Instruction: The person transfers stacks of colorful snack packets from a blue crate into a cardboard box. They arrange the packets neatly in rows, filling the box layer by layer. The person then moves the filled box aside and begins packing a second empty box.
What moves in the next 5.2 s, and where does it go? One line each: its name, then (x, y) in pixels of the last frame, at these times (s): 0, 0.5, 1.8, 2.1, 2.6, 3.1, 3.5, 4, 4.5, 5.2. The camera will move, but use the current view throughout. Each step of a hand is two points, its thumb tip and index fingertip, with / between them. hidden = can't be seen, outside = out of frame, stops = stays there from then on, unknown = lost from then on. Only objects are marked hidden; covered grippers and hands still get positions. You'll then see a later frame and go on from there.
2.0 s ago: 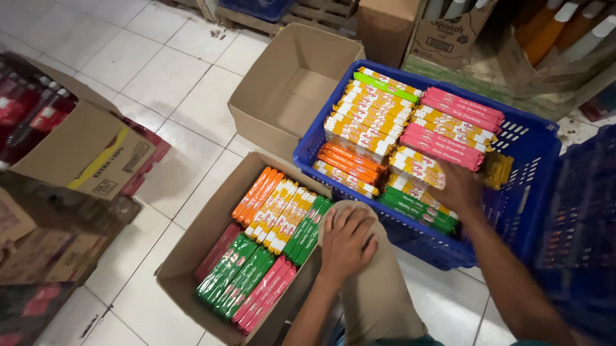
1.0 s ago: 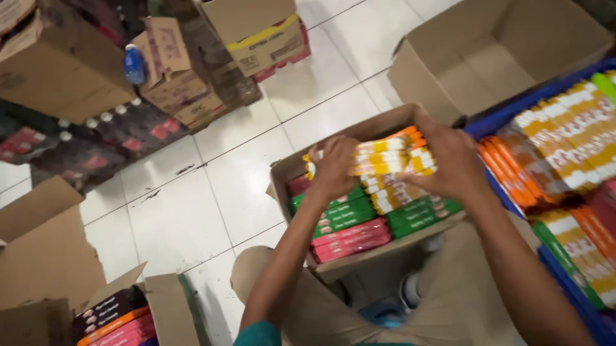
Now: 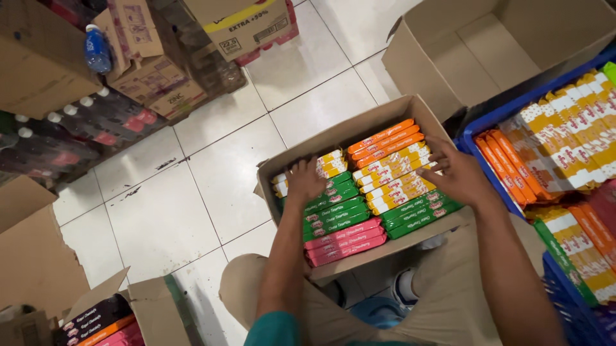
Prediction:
yellow and white wafer packet stack: (556, 149) (556, 149) (535, 141) (538, 147) (475, 176) (370, 202) (346, 232) (340, 228) (321, 233) (321, 233)
left hand: (325, 180)/(315, 158) (355, 193)/(349, 165) (581, 290)/(598, 268) (576, 290)/(589, 269) (491, 254)/(503, 207) (353, 244)/(345, 205) (353, 268)/(343, 234) (351, 279)/(338, 233) (485, 295)/(477, 278) (585, 303)/(577, 281)
right hand: (421, 175)/(427, 139) (427, 174)/(432, 146) (534, 172)/(569, 136) (545, 177)/(584, 139) (524, 223)/(542, 158) (396, 221)/(397, 160) (423, 194)/(428, 170) (433, 208)/(438, 184) (503, 230)/(503, 213) (615, 231)/outside

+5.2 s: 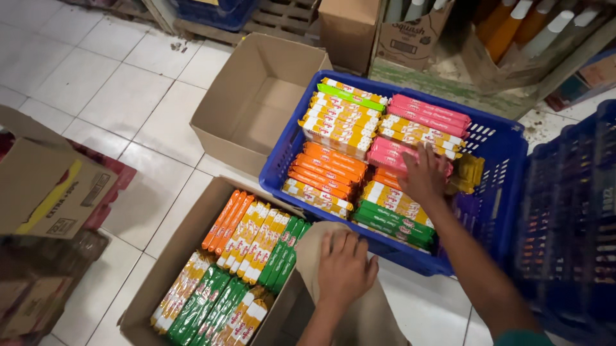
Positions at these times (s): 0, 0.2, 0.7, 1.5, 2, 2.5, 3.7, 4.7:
pink wafer packet stack: (408, 159) (406, 166) (383, 174) (277, 236) (281, 248) (270, 249) (272, 249) (264, 257)
left hand: (375, 258)/(363, 246) (376, 257)/(363, 247) (337, 257)/(327, 240) (281, 266)/(254, 244) (283, 274)/(258, 248) (277, 272)/(248, 248) (295, 261)/(274, 235) (291, 265)/(282, 255)
right hand: (399, 177)/(404, 152) (404, 183)/(400, 157) (387, 200)/(395, 150) (288, 219)/(285, 174) (296, 219)/(294, 191) (298, 214)/(297, 191) (299, 218)/(295, 195) (325, 148)/(327, 134)

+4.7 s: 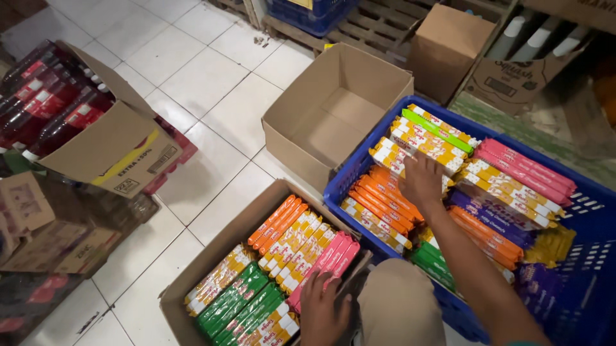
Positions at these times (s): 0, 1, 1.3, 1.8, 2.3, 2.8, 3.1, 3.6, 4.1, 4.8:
yellow and white wafer packet stack: (409, 163) (289, 254) (284, 238) (304, 248) (312, 253) (308, 262) stops
yellow and white wafer packet stack: (428, 143) (428, 143) (428, 143) (428, 143) (428, 143) (428, 143) (430, 141) (424, 143) (426, 137) (347, 216)
left hand: (348, 296)/(340, 282) (314, 274)/(302, 230) (295, 264)/(272, 229) (323, 268)/(302, 235) (338, 270)/(317, 238) (382, 236)/(379, 218) (387, 231)/(380, 224) (387, 232)/(383, 224) (384, 233)/(382, 226) (362, 264)/(336, 241)
right hand: (401, 178)/(407, 164) (325, 260)/(300, 223) (336, 249)/(341, 204) (355, 261)/(358, 239) (357, 260)/(358, 239) (411, 216)/(417, 202) (420, 170)/(432, 148) (415, 158)/(431, 135) (424, 158)/(438, 128) (369, 232)/(353, 201)

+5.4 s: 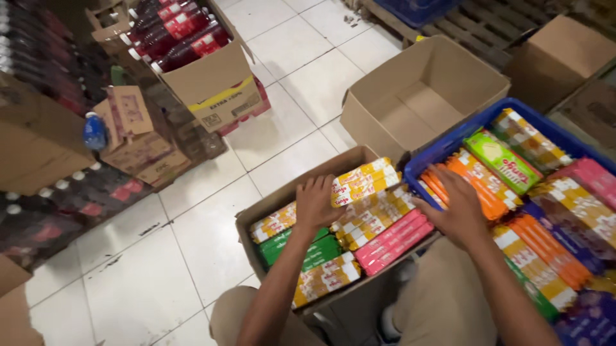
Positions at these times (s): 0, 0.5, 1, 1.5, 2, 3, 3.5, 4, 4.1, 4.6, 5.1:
yellow and white wafer packet stack: (358, 184) (365, 192) (362, 196) stops
lime green wafer packet: (501, 161) (501, 161) (501, 161) (501, 161) (498, 153) (429, 225) (341, 173) (360, 179) stops
left hand: (345, 210)/(333, 177) (367, 210)/(347, 196) (397, 220)/(395, 193) (445, 221)/(446, 214) (448, 222)/(447, 212) (417, 242)/(418, 214) (335, 191)/(328, 178) (356, 195)/(350, 181) (357, 196)/(350, 179) (453, 215)/(451, 200) (454, 223)/(451, 214)
right hand: (413, 204)/(432, 167) (417, 217)/(422, 199) (422, 214)/(428, 197) (495, 194)/(504, 180) (494, 176)/(506, 144) (427, 241)/(408, 179) (413, 221)/(422, 199) (408, 222)/(411, 200) (408, 220)/(412, 199) (458, 201)/(464, 192) (524, 166)/(535, 150)

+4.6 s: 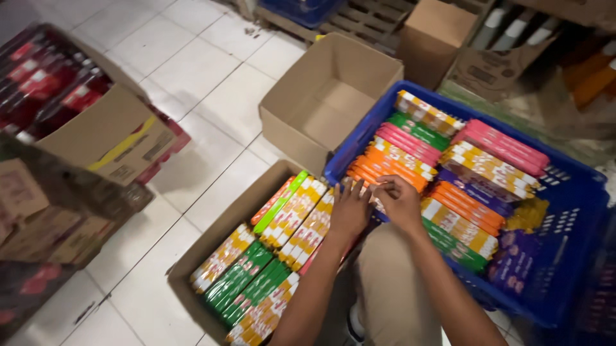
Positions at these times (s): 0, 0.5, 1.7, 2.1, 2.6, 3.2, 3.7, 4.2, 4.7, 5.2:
thin yellow and white wafer pack: hidden (428, 111) (334, 184) (281, 203) (280, 189) (268, 202) stops
yellow and white wafer packet stack: (491, 170) (491, 170) (491, 170) (491, 170) (491, 170) (491, 170) (491, 170) (477, 173) (467, 170) (365, 206)
left hand: (375, 204)/(370, 189) (379, 210)/(376, 201) (346, 208)/(337, 183) (274, 217)/(273, 199) (275, 205)/(272, 189) (323, 212)/(320, 192) (429, 248)/(421, 239) (437, 248)/(421, 238) (425, 245)/(415, 231) (373, 240)/(372, 193)
right hand: (374, 191)/(376, 180) (424, 137)/(429, 120) (356, 184)/(348, 173) (294, 208)/(289, 186) (341, 225)/(340, 210) (345, 213)/(344, 202) (446, 209)/(452, 201) (479, 187)/(483, 167) (476, 189)/(482, 159) (398, 229)/(381, 185)

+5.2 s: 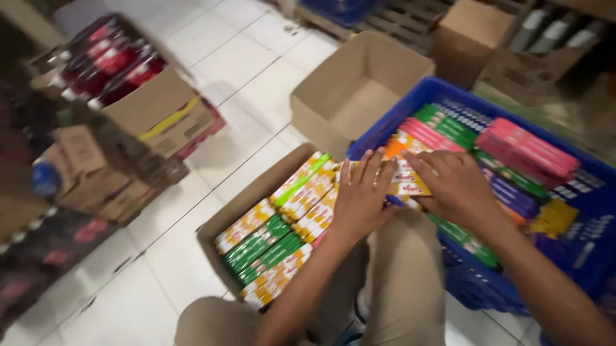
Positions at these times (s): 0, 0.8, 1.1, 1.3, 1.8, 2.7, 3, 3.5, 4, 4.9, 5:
yellow and white wafer packet stack: (387, 177) (258, 246) (271, 245) (273, 249) (267, 251) (274, 250) stops
pink wafer packet stack: (527, 151) (527, 151) (527, 151) (527, 151) (527, 151) (527, 151) (526, 146) (515, 152) (448, 144) (240, 222) (244, 229)
left hand: (392, 207)/(395, 159) (250, 265)/(246, 239) (274, 263)/(259, 237) (278, 264)/(268, 240) (283, 268)/(268, 234) (458, 229)/(456, 216) (461, 227)/(457, 215) (464, 220)/(459, 211) (455, 204)/(463, 189) (248, 239)/(235, 212) (253, 239)/(240, 220)
right hand: (417, 201)/(404, 155) (350, 193)/(360, 169) (347, 198)/(354, 176) (346, 200)/(354, 179) (351, 206)/(354, 185) (497, 185)/(516, 167) (517, 163)/(544, 135) (515, 167)/(534, 142) (469, 170)/(488, 121) (312, 185)/(321, 147) (335, 185)/(341, 158)

